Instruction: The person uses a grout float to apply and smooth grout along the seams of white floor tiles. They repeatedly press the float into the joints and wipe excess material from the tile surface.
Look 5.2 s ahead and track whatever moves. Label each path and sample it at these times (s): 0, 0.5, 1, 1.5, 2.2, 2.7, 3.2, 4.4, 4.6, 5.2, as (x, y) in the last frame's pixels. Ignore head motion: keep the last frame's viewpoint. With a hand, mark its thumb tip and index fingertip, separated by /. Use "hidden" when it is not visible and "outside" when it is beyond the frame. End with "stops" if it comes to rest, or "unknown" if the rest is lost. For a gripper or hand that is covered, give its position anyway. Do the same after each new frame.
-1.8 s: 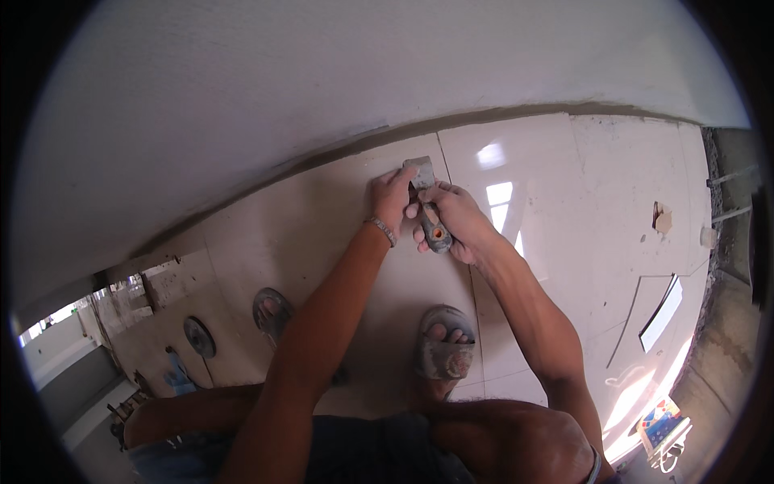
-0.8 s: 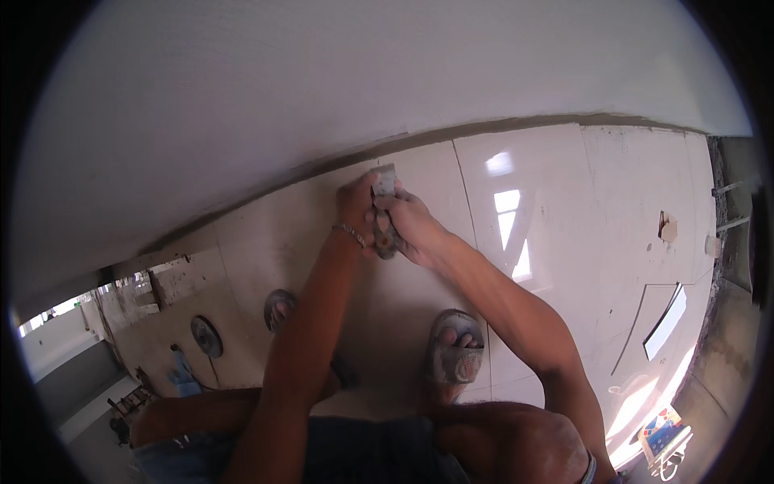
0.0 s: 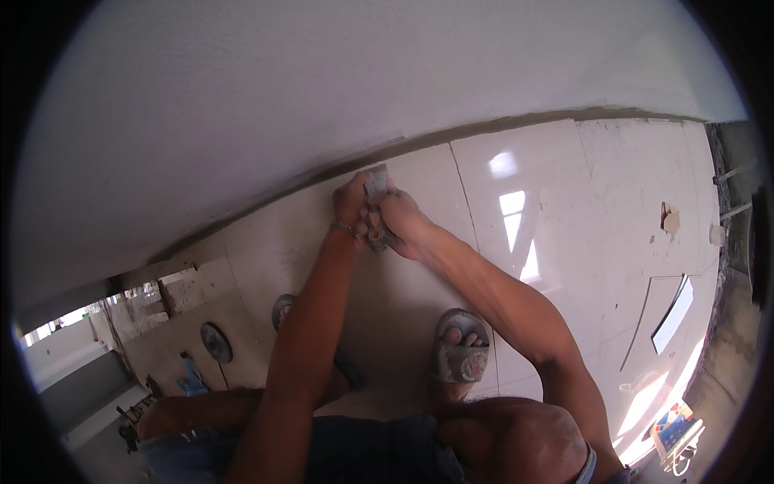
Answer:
grey putty knife with orange-accented handle: (376, 207) (386, 215) (405, 196) (440, 207) (444, 184) (552, 236) (557, 245) (511, 161) (511, 160) (584, 162)
left hand: (367, 172)/(382, 181) (381, 172)/(396, 184) (398, 166)/(404, 181) (427, 165)/(431, 178) (432, 152)/(436, 167) (516, 191)/(526, 166) (295, 245)/(282, 211) (466, 201)/(466, 159) (473, 200)/(474, 158) (511, 188)/(518, 146)
right hand: (370, 195)/(366, 196) (380, 198)/(377, 199) (401, 189)/(401, 179) (435, 188)/(430, 191) (441, 171)/(438, 174) (554, 227)/(548, 223) (561, 238)/(553, 233) (506, 177)/(508, 173) (504, 177)/(508, 173) (588, 174)/(583, 161)

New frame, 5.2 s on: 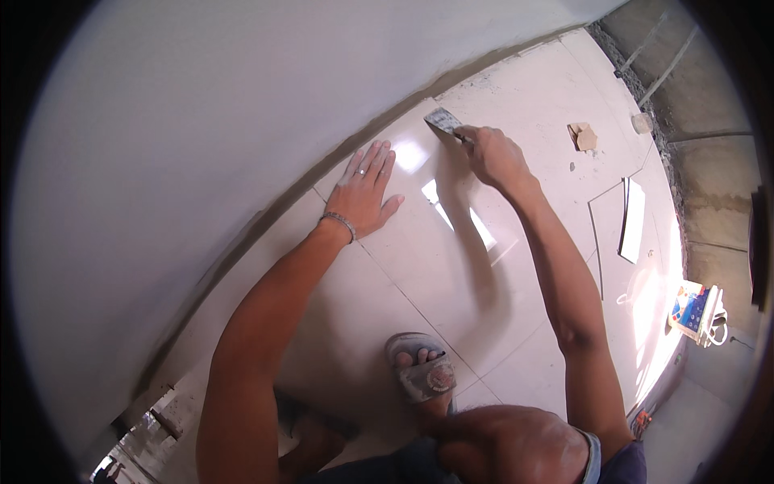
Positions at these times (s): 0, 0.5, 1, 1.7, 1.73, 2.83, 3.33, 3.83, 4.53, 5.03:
grey putty knife with orange-accented handle: (462, 134) (459, 133) (422, 153) (435, 145) (431, 147) (402, 172) (387, 181) (384, 182) (393, 179) (486, 200)
left hand: (398, 196)/(389, 152) (386, 210)/(381, 171) (365, 231)/(363, 194) unknown
right hand: (470, 144)/(461, 133) (455, 144)/(464, 126) (421, 169)/(433, 148) (431, 159)/(443, 134) (429, 162)/(439, 137) (402, 190)/(411, 162) (393, 200)/(400, 171) (387, 204)/(395, 175) (393, 197)/(402, 169) (475, 211)/(488, 200)

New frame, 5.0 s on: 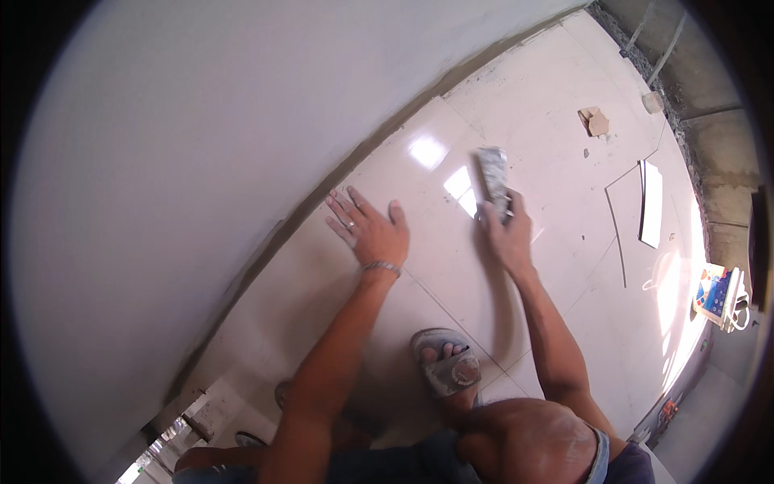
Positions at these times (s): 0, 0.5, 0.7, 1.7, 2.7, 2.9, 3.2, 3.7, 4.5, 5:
grey putty knife with orange-accented handle: (498, 194) (571, 223) (572, 225) (495, 168) (510, 141) (511, 156) (481, 140) (473, 126) (478, 118) (479, 111)
left hand: (392, 203)/(348, 188) (503, 157)/(499, 125) (457, 155)/(457, 125) (439, 212)/(404, 168) (487, 181)/(488, 173) (460, 150)/(462, 141) (457, 145)/(458, 132) (457, 142)/(455, 114) (455, 130)/(459, 107) (452, 119)/(457, 101)
right hand: (488, 206)/(501, 194) (558, 230)/(560, 229) (556, 231)/(558, 230) (506, 192)/(505, 168) (520, 140)/(513, 137) (512, 155)/(503, 160) (481, 141)/(475, 147) (469, 117)/(469, 123) (477, 108)/(471, 111) (481, 100)/(472, 102)

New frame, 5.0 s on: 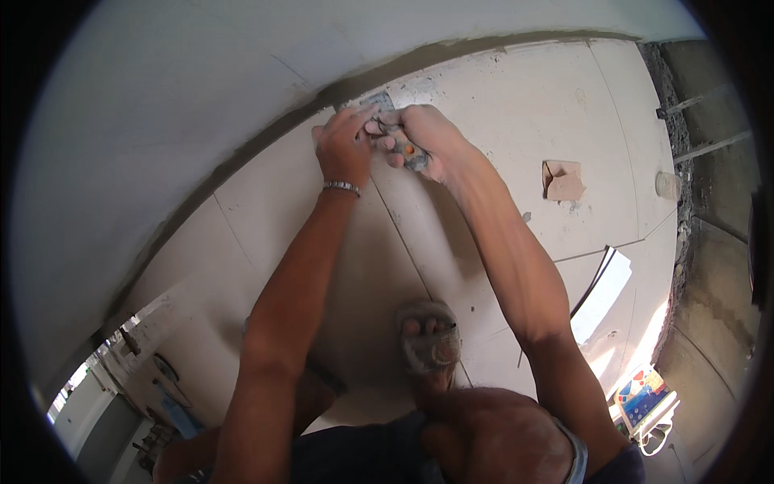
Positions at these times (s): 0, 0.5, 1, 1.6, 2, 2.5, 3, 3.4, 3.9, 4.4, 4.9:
grey putty knife with orange-accented handle: (393, 129) (503, 157) (438, 168) (407, 132) (416, 130) (424, 127) (422, 120) (443, 139) (444, 114) (442, 132) (430, 117)
left hand: (365, 129)/(375, 110) (387, 212)/(382, 204) (410, 146)/(416, 157) (386, 97)/(386, 109) (397, 104)/(401, 119) (408, 99)/(413, 110) (403, 92)/(406, 107) (425, 108)/(433, 123) (427, 90)/(437, 100) (421, 102)/(429, 110) (411, 93)/(420, 103)
right hand: (389, 120)/(374, 122) (502, 144)/(491, 153) (443, 155)/(429, 168) (403, 116)/(391, 127) (411, 117)/(403, 128) (428, 113)/(422, 123) (421, 110)/(418, 118) (447, 126)/(441, 137) (446, 104)/(444, 111) (440, 117)/(435, 123) (431, 108)/(426, 116)

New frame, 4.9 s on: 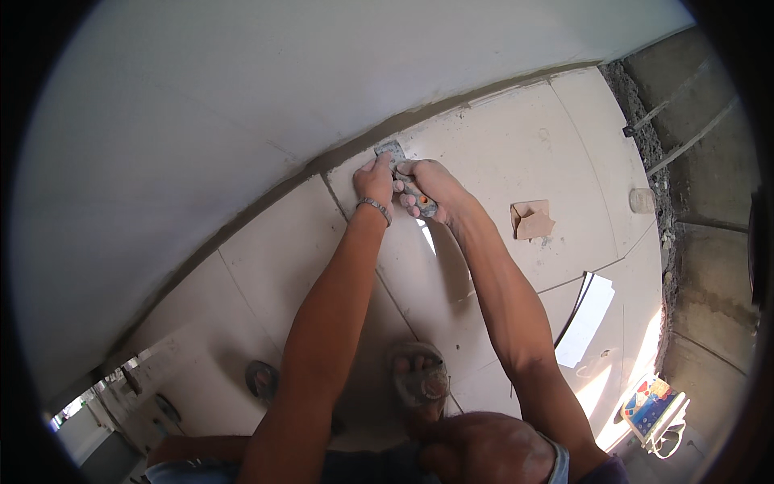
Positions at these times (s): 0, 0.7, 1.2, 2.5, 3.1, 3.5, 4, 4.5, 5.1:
grey putty knife with orange-accented handle: (404, 178) (466, 201) (518, 127) (510, 116) (510, 119) (507, 119) (493, 129) stops
left hand: (388, 156)/(396, 165) (439, 188)/(448, 193) (422, 191)/(422, 166) stops
right hand: (404, 171)/(399, 179) (450, 189)/(457, 173) (500, 116)/(505, 121) (487, 107)/(486, 108) (486, 109)/(484, 113) (482, 109)/(481, 113) (475, 120)/(476, 121) (477, 118)/(483, 119) (480, 112)/(482, 113)

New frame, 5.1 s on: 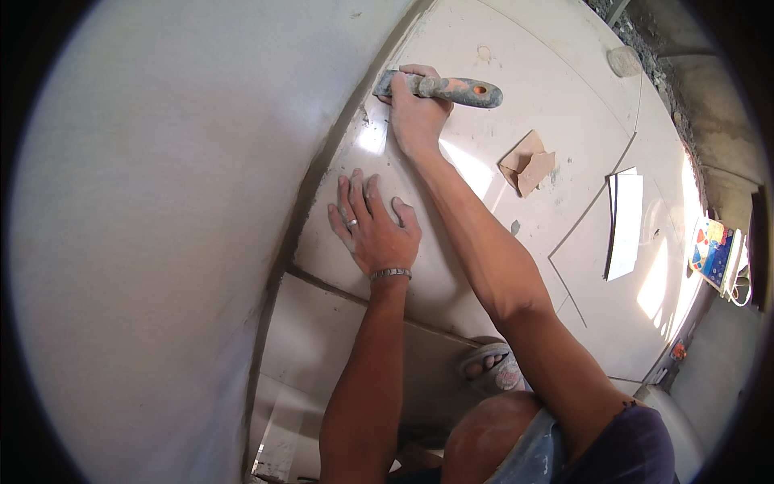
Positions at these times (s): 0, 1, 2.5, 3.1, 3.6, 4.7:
grey putty knife with orange-accented handle: (428, 87) (435, 73) (414, 111) (396, 144) (381, 161) (402, 72)
left hand: (393, 204)/(374, 178) (393, 202)/(375, 177) (393, 201)/(374, 177) (370, 215)/(325, 206) (369, 221)/(324, 210) unknown
right hand: (396, 75)/(399, 72) (396, 71)/(399, 69) (376, 113)/(378, 108) (373, 133)/(375, 125) (360, 160)/(362, 157) (381, 99)/(391, 111)

